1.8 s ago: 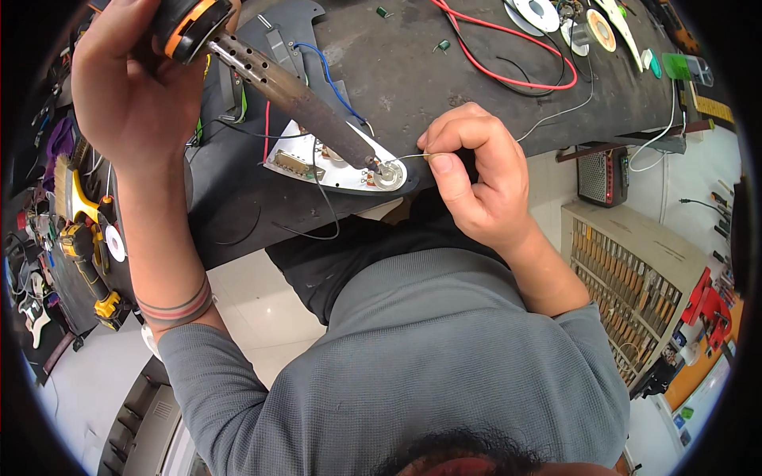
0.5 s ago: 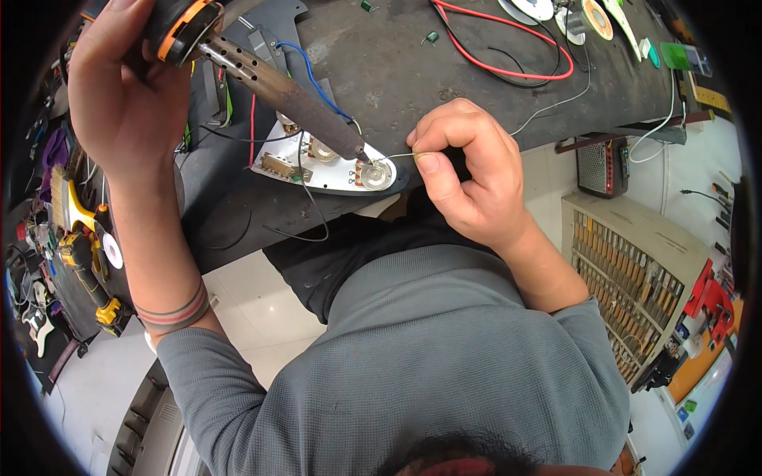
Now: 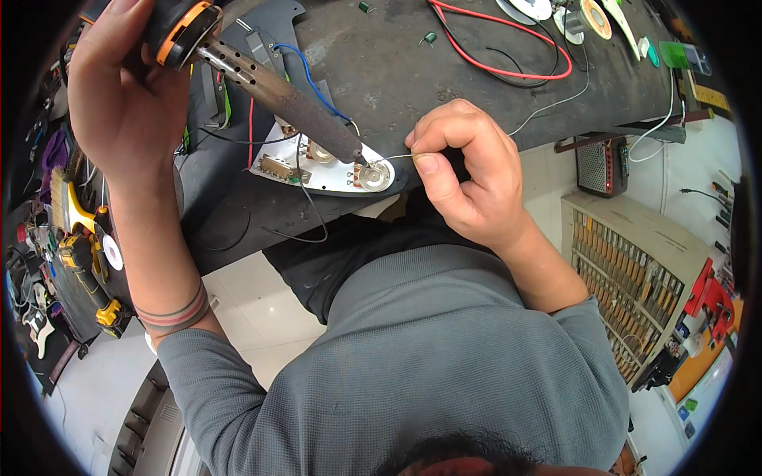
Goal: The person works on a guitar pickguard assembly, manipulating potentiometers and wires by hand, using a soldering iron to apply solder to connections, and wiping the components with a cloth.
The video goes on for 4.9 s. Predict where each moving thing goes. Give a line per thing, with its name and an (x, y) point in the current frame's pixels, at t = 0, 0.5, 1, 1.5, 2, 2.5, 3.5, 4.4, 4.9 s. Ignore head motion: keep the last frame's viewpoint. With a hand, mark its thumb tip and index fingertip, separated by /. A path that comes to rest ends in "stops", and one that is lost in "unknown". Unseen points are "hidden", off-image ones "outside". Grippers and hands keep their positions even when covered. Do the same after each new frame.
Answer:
soldering iron with orange and black handle: (221, 57) (217, 57) (218, 57) (212, 58) (216, 58) (189, 58) (214, 57) stops
left hand: (112, 26)/outside (108, 27)/outside (112, 26)/outside (102, 28)/(151, 1) (110, 28)/(157, 1) (91, 33)/(137, 2) (110, 23)/outside (115, 20)/outside (109, 24)/outside

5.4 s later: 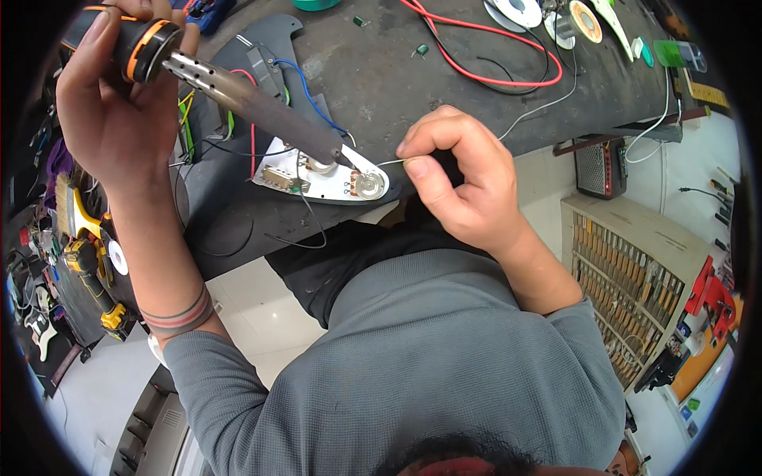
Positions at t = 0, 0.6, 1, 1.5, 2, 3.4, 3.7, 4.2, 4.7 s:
soldering iron with orange and black handle: (188, 69) (168, 60) (170, 61) (115, 54) hidden hidden hidden hidden hidden
black pickguard with pickups and potentiometers: (250, 134) (250, 134) (250, 134) (250, 134) (250, 134) (446, 130) (512, 98) (464, 74) (457, 83)
strand of solder wire: (517, 121) (514, 105) (513, 104) (549, 111) (505, 121) hidden hidden hidden hidden
right hand: (405, 161)/(416, 150) (393, 147)/(394, 138) (388, 151)/(390, 142) (425, 104)/(426, 89) (270, 9)/(262, 6) (586, 167)/(553, 128) (594, 174)/(578, 150) (558, 124)/(539, 109) (543, 132)/(542, 115)

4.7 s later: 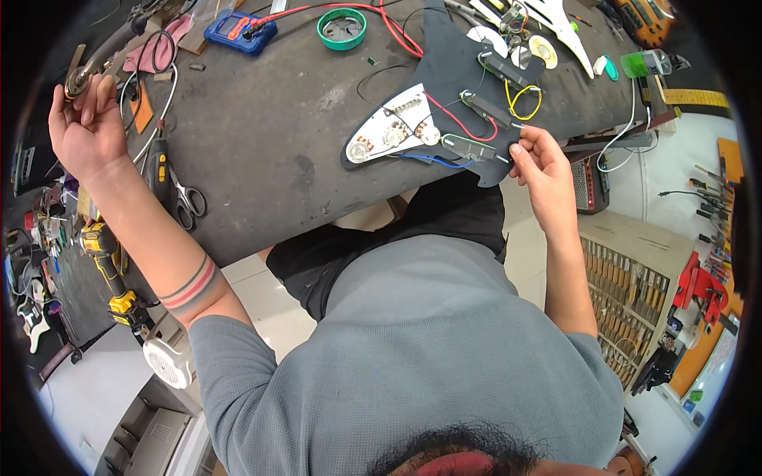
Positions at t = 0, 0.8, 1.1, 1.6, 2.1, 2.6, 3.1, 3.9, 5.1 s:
soldering iron with orange and black handle: (88, 69) (102, 104) (155, 140) (193, 171) (211, 174) (218, 165) (219, 161) (217, 161) (221, 195)
black pickguard with pickups and potentiometers: (443, 109) (490, 115) stops
left hand: (61, 90)/(68, 103) (72, 127)/(85, 138) (108, 161)/(127, 167) (139, 187)/(166, 168) (154, 188)/(181, 168) (158, 181)/(184, 164) (159, 174)/(187, 160) (156, 175)/(183, 162) (158, 229)/(191, 214)
right hand: (512, 145)/(512, 131) (452, 159)/(453, 149) (397, 150)/(393, 139) (399, 146)/(391, 139) (400, 138)/(396, 136) stops

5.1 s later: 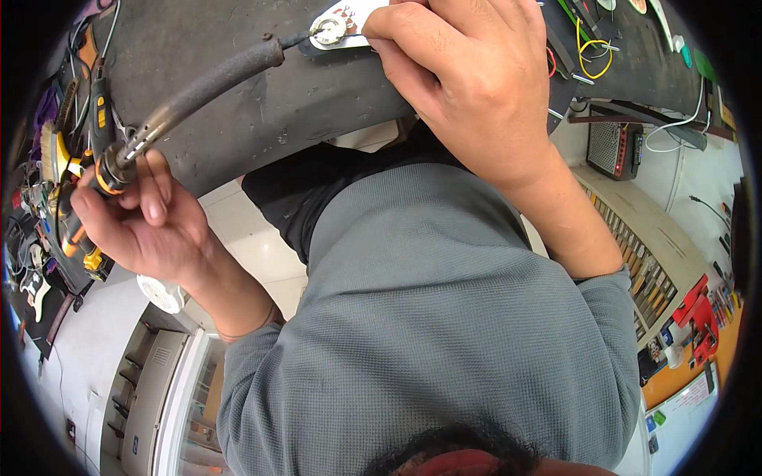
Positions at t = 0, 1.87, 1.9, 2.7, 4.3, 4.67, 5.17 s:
soldering iron with orange and black handle: (141, 140) (198, 163) (198, 163) (199, 161) (171, 175) (171, 172) (98, 166)
left hand: (74, 210)/(102, 180) (130, 240)/(161, 235) (130, 239)/(164, 237) (132, 234)/(170, 235) (109, 251)/(150, 241) (109, 252)/(141, 244) (60, 259)/(83, 234)
right hand: (395, 31)/(394, 24) (390, 34)/(387, 24) (389, 35)/(388, 24) (394, 34)/(390, 24) (392, 34)/(389, 24) (392, 34)/(386, 22) (554, 69)/(560, 48)

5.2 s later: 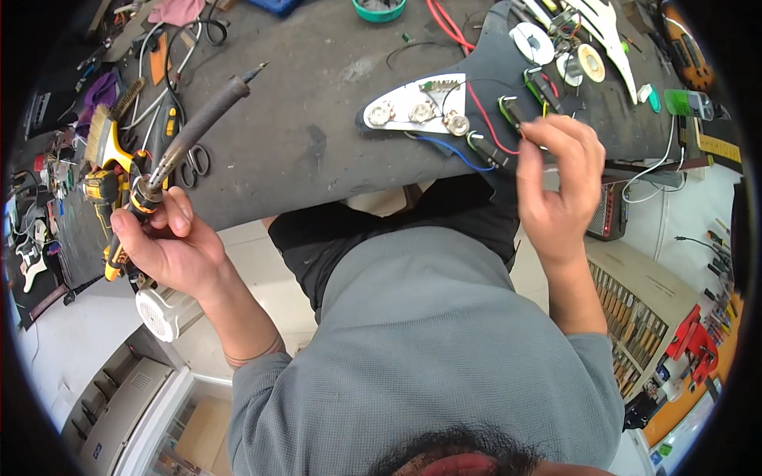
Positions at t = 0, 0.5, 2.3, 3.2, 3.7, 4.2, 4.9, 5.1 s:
pink cloth: (176, 11) (176, 11) (176, 11) (176, 11) outside outside (349, 302) (377, 239)
right hand: (526, 144)/(527, 129) (587, 139)/(586, 133) (579, 139)/(583, 133) (624, 127)/(617, 114) (218, 2)/outside unknown

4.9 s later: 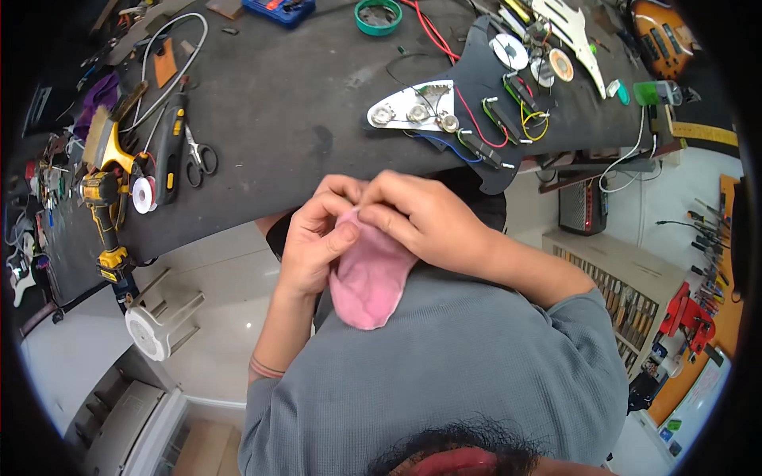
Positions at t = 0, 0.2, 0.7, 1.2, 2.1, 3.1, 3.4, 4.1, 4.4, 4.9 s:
black pickguard with pickups and potentiometers: (469, 105) (469, 105) (469, 105) (469, 105) (469, 105) (469, 105) (469, 105) (465, 99) (473, 94) (462, 82)
pink cloth: (369, 274) (401, 209) (424, 122) (411, 127) (374, 126) (94, 112) (73, 117) stops
left hand: (357, 232)/(353, 220) (375, 199)/(371, 179) (381, 165)/(406, 129) (372, 172)/(387, 144) (349, 164)/(371, 131) unknown
right hand: (366, 216)/(373, 207) (385, 203)/(390, 188) (418, 201)/(422, 143) (421, 194)/(430, 135) (421, 194)/(430, 136) (433, 189)/(438, 169) (486, 216)/(488, 219) (503, 172)/(496, 168) (494, 190)/(488, 166) (412, 213)/(398, 205)

